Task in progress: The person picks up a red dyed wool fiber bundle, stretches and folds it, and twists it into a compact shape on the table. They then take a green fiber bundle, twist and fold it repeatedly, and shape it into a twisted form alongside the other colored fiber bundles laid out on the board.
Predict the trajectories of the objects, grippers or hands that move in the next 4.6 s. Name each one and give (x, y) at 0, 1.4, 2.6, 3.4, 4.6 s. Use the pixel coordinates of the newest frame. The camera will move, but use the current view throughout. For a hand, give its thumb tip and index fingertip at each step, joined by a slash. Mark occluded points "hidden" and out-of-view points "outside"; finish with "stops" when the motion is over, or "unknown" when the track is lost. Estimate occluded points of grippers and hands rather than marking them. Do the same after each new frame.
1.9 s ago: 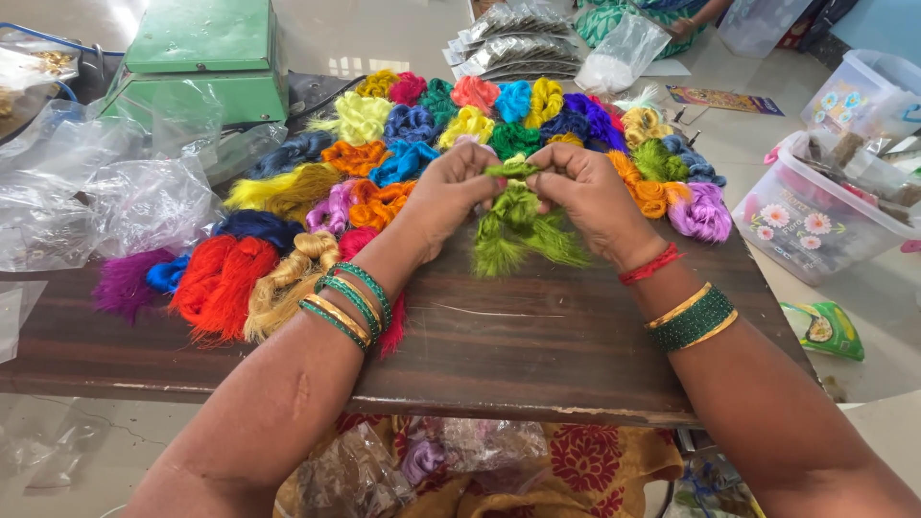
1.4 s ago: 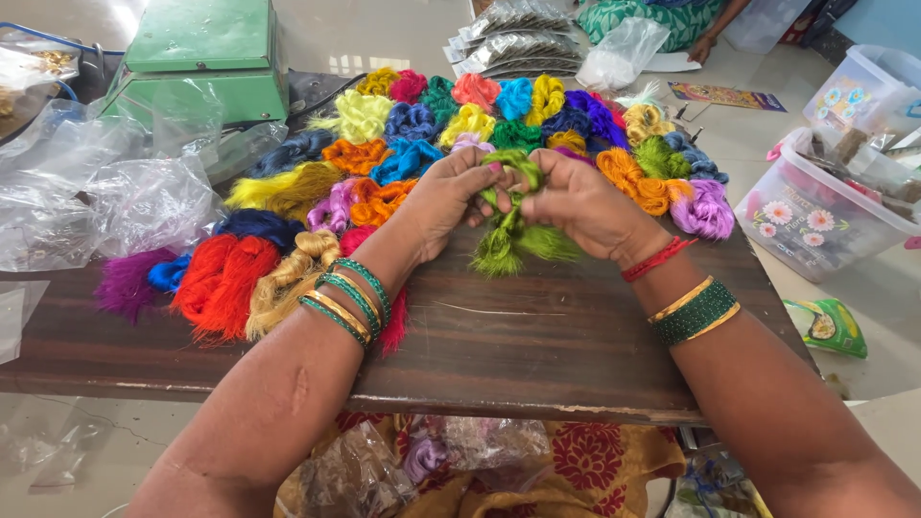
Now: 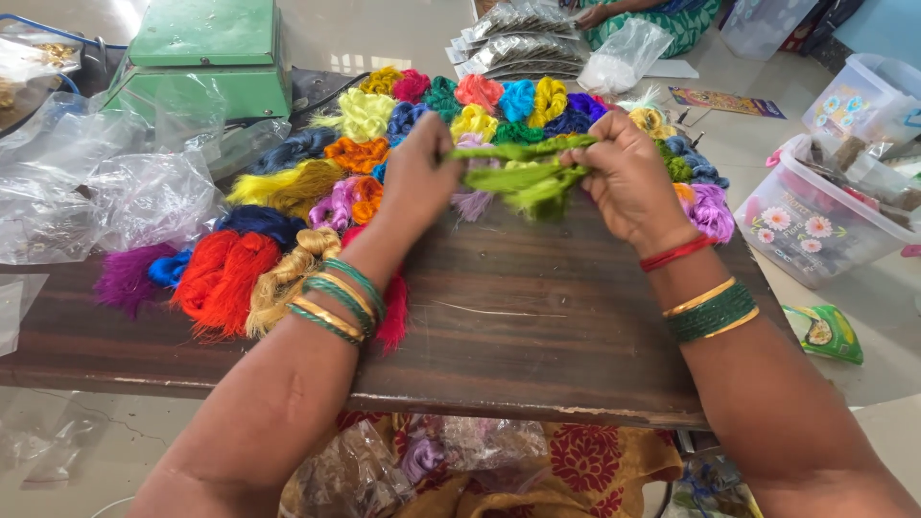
olive green fiber bundle: (527, 173) (531, 201) (602, 143) (540, 209) (519, 223)
left hand: (455, 160)/(442, 146) (511, 179)/(511, 189) (468, 189)/(474, 188) (544, 208)/(553, 177) (515, 166)/(519, 168)
right hand: (577, 149)/(590, 139) (574, 186)/(568, 170) (783, 94)/(786, 81) (570, 173)/(561, 152) (564, 153)/(556, 145)

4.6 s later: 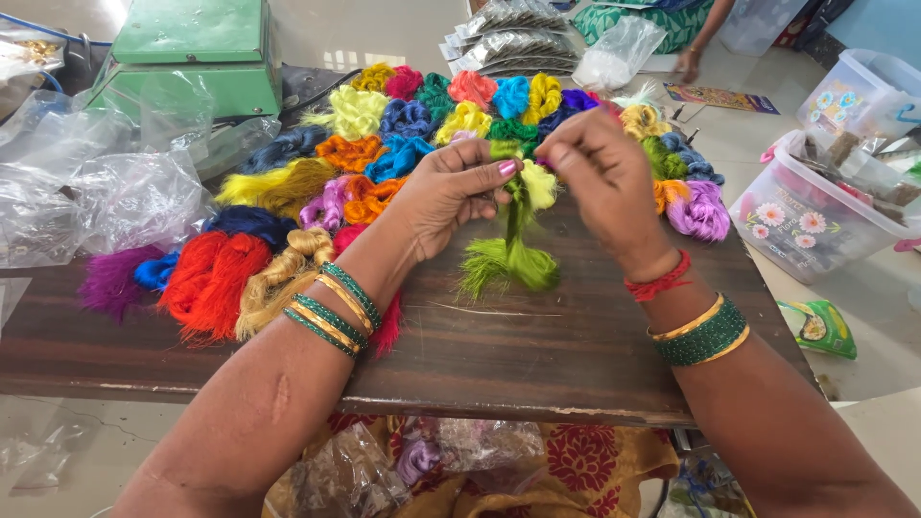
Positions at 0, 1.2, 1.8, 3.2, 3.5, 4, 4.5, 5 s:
olive green fiber bundle: (514, 223) (556, 180) (522, 209) (514, 194) (517, 196) (505, 215) (506, 222) (512, 215)
left hand: (510, 166)/(514, 168) (503, 206)/(517, 194) (505, 199)/(508, 184) (505, 190)/(497, 178) (495, 173)/(491, 165) (501, 188)/(489, 175) (497, 191)/(490, 185) (499, 196)/(498, 185)
right hand: (559, 154)/(552, 146) (622, 169)/(610, 171) (527, 191)/(513, 177) (522, 192)/(526, 177) (537, 173)/(532, 166) (528, 183)/(530, 172) (515, 193)/(513, 175) (532, 183)/(525, 175)

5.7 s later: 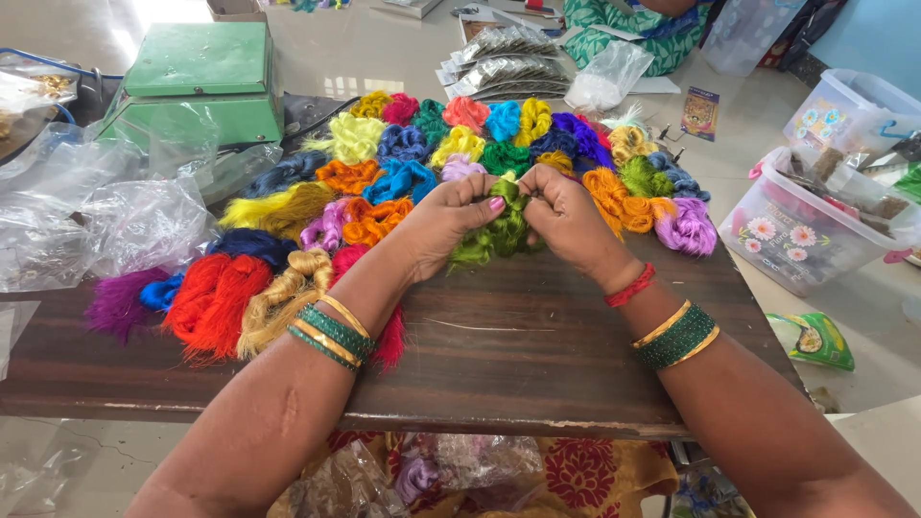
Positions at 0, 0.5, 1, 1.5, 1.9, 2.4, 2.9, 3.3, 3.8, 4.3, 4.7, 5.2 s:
olive green fiber bundle: (501, 227) (498, 228) (527, 194) (546, 213) (521, 244) (520, 250) (579, 233) (589, 267) (582, 204) (625, 303) (527, 292) (586, 274)
left hand: (501, 199)/(509, 193) (509, 208)/(511, 196) (499, 226)/(515, 167) (460, 272)/(497, 212) (516, 225)/(517, 179) (504, 195)/(503, 191) (456, 154)/(454, 142) (500, 211)/(506, 195) (481, 184)/(473, 164) (490, 264)/(498, 238) (479, 216)/(479, 198) (497, 183)/(497, 168)
right hand: (526, 203)/(519, 198) (525, 206)/(516, 199) (566, 171)/(556, 167) (624, 142)/(604, 135) (589, 174)/(565, 159) (565, 171)/(546, 159) (634, 247)/(603, 225) (767, 239)/(753, 201) (682, 226)/(638, 216) (704, 278)/(681, 253) (566, 306)/(557, 299) (848, 372)/(845, 350)

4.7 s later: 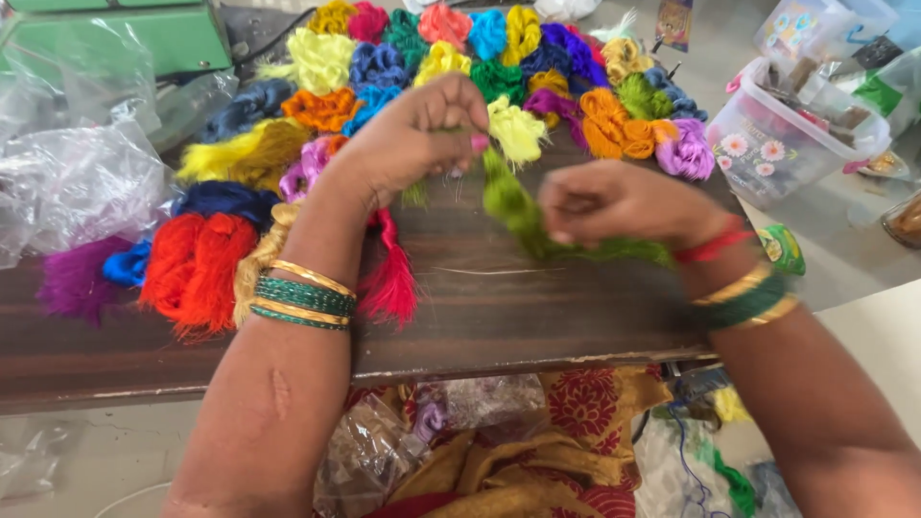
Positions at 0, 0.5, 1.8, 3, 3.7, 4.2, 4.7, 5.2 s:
olive green fiber bundle: (535, 233) (597, 211) (566, 38) outside (535, 14) outside outside (632, 166)
left hand: (483, 155)/(482, 135) (501, 117)/(501, 101) outside outside outside outside outside (535, 24)/outside
right hand: (573, 245)/(564, 238) (810, 286)/(808, 267) (539, 101)/(541, 41) (562, 58)/outside (535, 93)/(526, 58) (621, 303)/(582, 300) (611, 65)/outside (760, 242)/(721, 224)

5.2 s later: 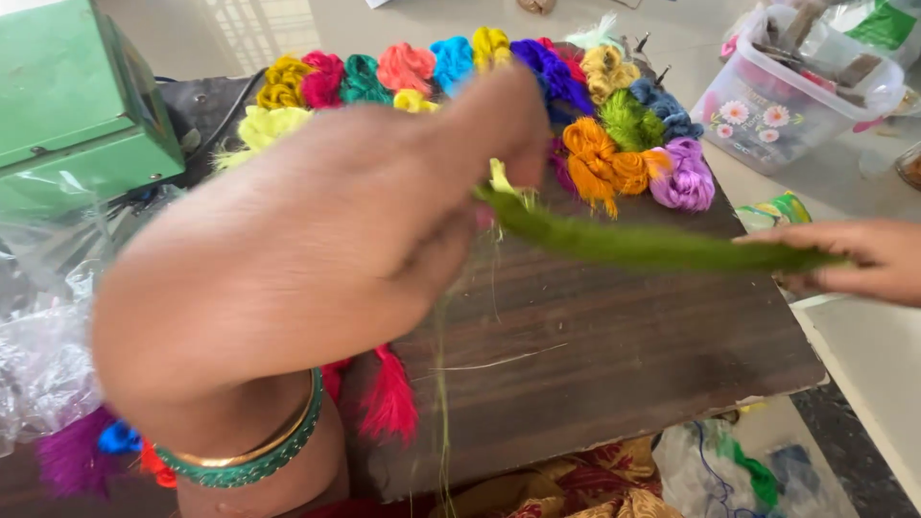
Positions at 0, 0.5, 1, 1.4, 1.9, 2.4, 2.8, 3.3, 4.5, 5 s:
olive green fiber bundle: (633, 246) (636, 294) (644, 275) (632, 255) (593, 314) (616, 301) (618, 337) (630, 311) (510, 348) (564, 326)
left hand: (470, 226)/(520, 143) (583, 253)/(615, 217) (489, 333)/(502, 302) (476, 380)/(474, 357) (437, 407)/(431, 397) (464, 424)/(440, 406) (445, 429)/(424, 417) (463, 438)/(444, 424) (421, 423)/(411, 410) (423, 426)/(418, 406)
right hand: (793, 272)/(745, 244) (617, 270)/(563, 226) (817, 259)/(777, 224) (511, 365)/(454, 309) (815, 237)/(786, 230) (511, 360)/(483, 335) (855, 258)/(799, 235) (495, 392)/(473, 364) (602, 317)/(592, 314) (697, 232)/(668, 210)

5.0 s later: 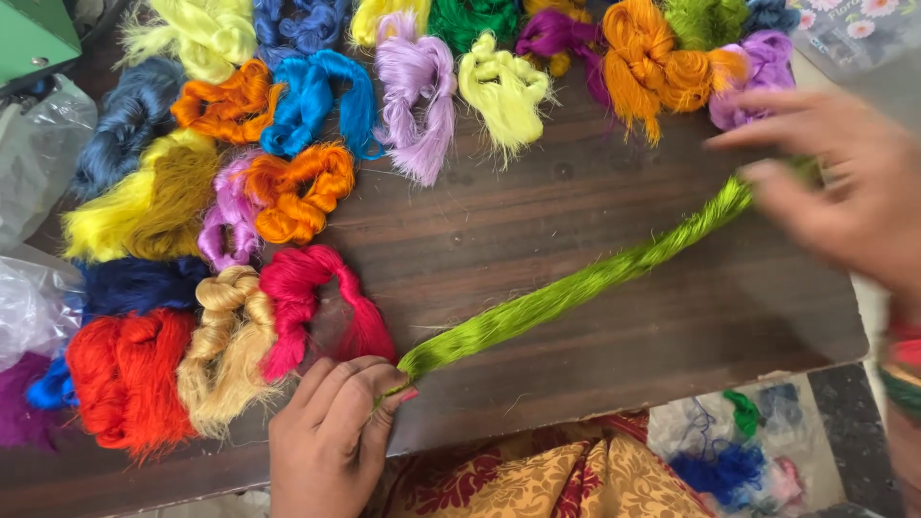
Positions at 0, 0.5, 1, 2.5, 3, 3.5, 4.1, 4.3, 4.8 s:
olive green fiber bundle: (576, 288) (527, 350) (563, 252) (560, 302) (517, 317) (533, 337) (551, 285) (520, 292) (537, 331)
left hand: (398, 393)/(392, 373) (389, 405)/(387, 397) (388, 400)/(391, 385) (377, 399)/(364, 383) (387, 406)/(372, 387) (372, 408)/(364, 395) (367, 409)/(349, 391) (390, 420)/(373, 402) (369, 421)/(360, 409)
right hand: (757, 181)/(726, 149) (616, 319)/(598, 305) (737, 168)/(714, 139) (738, 185)/(702, 159) (664, 251)/(626, 183) (712, 264)/(644, 245) (820, 208)/(821, 185) (653, 263)/(617, 195) (724, 257)/(683, 242)

